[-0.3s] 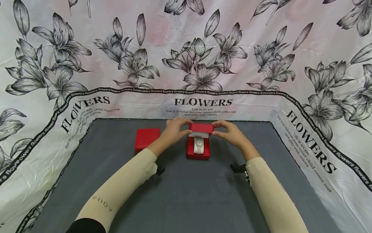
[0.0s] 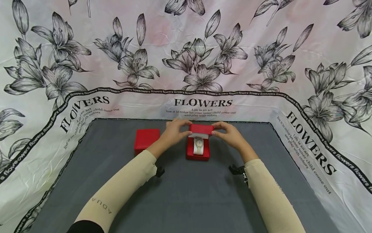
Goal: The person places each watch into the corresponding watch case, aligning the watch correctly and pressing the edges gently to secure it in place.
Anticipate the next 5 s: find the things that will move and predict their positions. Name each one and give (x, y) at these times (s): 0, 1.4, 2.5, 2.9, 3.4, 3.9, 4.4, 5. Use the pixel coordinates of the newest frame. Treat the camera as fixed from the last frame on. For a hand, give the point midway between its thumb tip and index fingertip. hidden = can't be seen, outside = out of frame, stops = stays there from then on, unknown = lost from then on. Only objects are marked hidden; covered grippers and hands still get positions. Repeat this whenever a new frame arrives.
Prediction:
left hand: (195, 128) (194, 131) (193, 136) (193, 137) (193, 138) (193, 141) (193, 144) (193, 148)
right hand: (214, 129) (214, 134) (213, 138) (213, 139) (213, 141) (213, 143) (213, 146) (213, 148)

